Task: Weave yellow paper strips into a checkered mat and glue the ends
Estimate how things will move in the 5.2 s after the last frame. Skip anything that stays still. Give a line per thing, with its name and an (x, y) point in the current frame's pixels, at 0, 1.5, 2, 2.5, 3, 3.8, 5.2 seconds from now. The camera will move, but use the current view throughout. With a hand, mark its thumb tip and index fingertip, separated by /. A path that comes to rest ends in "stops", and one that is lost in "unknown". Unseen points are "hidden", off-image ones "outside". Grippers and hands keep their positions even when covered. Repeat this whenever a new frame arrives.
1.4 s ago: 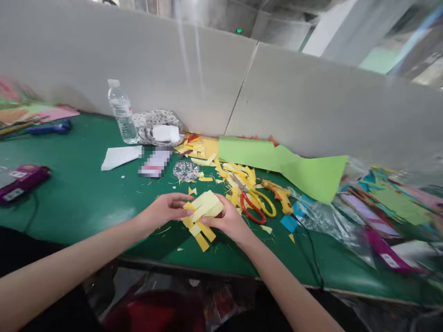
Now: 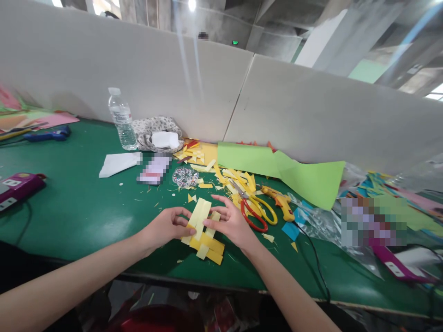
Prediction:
woven yellow checkered paper mat: (204, 232) (207, 232) (210, 215) (213, 203) (214, 202) (213, 201) (210, 216)
left hand: (199, 231)/(193, 221) (205, 233)/(199, 224) (215, 222)/(215, 209) (221, 199)/(219, 201) (220, 197)/(219, 197) (216, 196)/(216, 193) (216, 203)/(214, 201)
right hand: (204, 222)/(212, 197) (209, 224)/(212, 202) (215, 210)/(222, 194) (224, 206)/(228, 190) (224, 203)/(233, 188) (227, 200)/(238, 187) (220, 211)/(218, 200)

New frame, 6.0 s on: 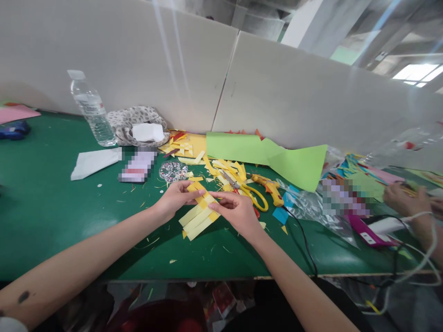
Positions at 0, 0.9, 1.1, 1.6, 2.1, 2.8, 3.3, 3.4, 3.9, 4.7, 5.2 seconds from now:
left hand: (205, 191)/(203, 191) (209, 196)/(206, 195) (207, 194)/(204, 194) (206, 191)/(203, 191) (205, 191)/(202, 192) (208, 192)/(203, 194) (207, 191)/(205, 193) (209, 196)/(207, 192) (208, 198)/(208, 191) stops

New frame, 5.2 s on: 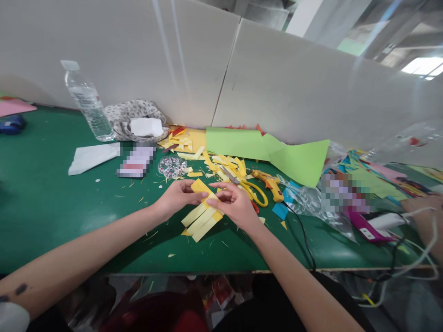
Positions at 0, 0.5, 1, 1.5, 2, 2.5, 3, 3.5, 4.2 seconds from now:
woven yellow checkered paper mat: (204, 208) (203, 194) (211, 191) (212, 204) (210, 208) (205, 179) (215, 196) (218, 209) (219, 209)
left hand: (208, 195)/(208, 192) (200, 180)/(199, 177) (202, 184)/(198, 178) (210, 204)/(210, 196) (211, 203)/(209, 198) (199, 178)/(201, 176) (211, 194)/(211, 191) (205, 191)/(208, 196) (206, 196)/(211, 196)
right hand: (209, 200)/(209, 187) (215, 199)/(218, 177) (224, 187)/(225, 180) (215, 192)/(215, 185) (215, 206)/(212, 191) (213, 184)/(214, 178) (209, 193)/(208, 187) (215, 191)/(218, 200) (214, 191)/(217, 199)

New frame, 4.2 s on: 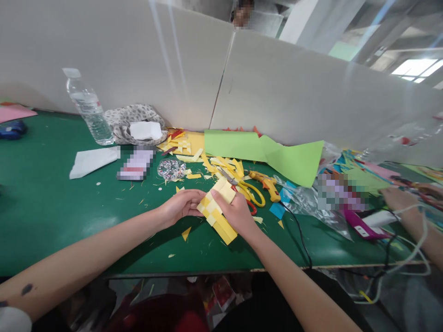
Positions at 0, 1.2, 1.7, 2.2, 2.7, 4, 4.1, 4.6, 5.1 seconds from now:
woven yellow checkered paper mat: (217, 209) (213, 202) (212, 204) (209, 203) (201, 196) (154, 149) (157, 151) (186, 173) (183, 170)
left hand: (204, 197)/(209, 197) (209, 205)/(208, 201) (209, 208)/(211, 203) (210, 212)/(210, 206) (207, 195)/(206, 192) (165, 153)/(161, 149) (169, 156)/(166, 151) (191, 179)/(189, 173) (188, 177)/(187, 172)
right hand: (212, 192)/(215, 200) (213, 200)/(216, 185) (215, 199)/(217, 184) (213, 197)/(217, 184) (213, 199)/(215, 181) (220, 186)/(217, 177) (216, 188)/(214, 178) (210, 188)/(215, 176) (223, 191)/(227, 194)

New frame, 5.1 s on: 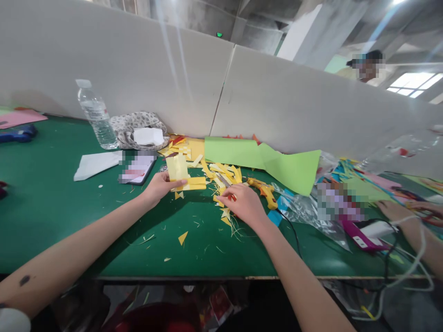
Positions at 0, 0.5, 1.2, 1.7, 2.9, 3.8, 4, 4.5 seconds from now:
woven yellow checkered paper mat: (181, 175) (183, 176) (183, 177) (183, 177) (206, 217) (207, 215) (207, 213) (205, 208)
golden yellow paper strip: hidden hidden (214, 192) (219, 180) (217, 195) (224, 179) (228, 177) (225, 185)
left hand: (187, 182)/(186, 177) (188, 183)/(187, 178) (187, 183)/(186, 178) (188, 183)/(187, 179) (207, 227)/(208, 217) (208, 216)/(212, 217) (207, 213)/(210, 215) (205, 210)/(209, 210)
right hand: (220, 196)/(224, 200) (232, 199)/(224, 195) (214, 201)/(217, 197) (223, 188)/(221, 187) (209, 200)/(211, 189) (218, 196)/(213, 196) (218, 197)/(214, 192) (219, 200)/(211, 199)

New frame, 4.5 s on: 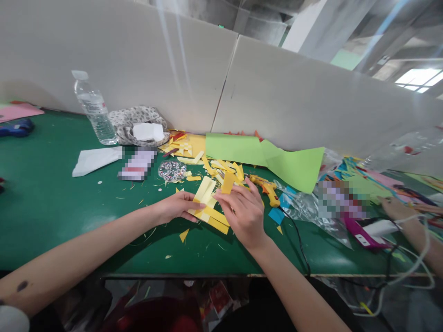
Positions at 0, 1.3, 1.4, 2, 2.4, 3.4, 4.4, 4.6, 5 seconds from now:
woven yellow checkered paper mat: (208, 206) (205, 198) (205, 198) (206, 198) (205, 197) (204, 197) (208, 214) (208, 214) (202, 216)
golden yellow paper strip: (228, 183) (243, 176) (243, 176) (244, 175) (239, 177) (232, 181) (235, 174) (228, 178) (210, 186)
left hand: (207, 207)/(211, 207) (204, 202)/(208, 200) (204, 202)/(208, 200) (204, 203)/(208, 201) (205, 203)/(209, 201) (203, 202)/(206, 201) (211, 220)/(210, 218) (211, 220)/(211, 217) (208, 215)/(210, 210)
right hand: (222, 198)/(214, 196) (218, 200)/(231, 168) (217, 200)/(231, 168) (217, 199)/(229, 169) (213, 202)/(225, 172) (212, 212)/(214, 180) (220, 197)/(221, 177) (219, 200)/(215, 182) (208, 210)/(198, 200)

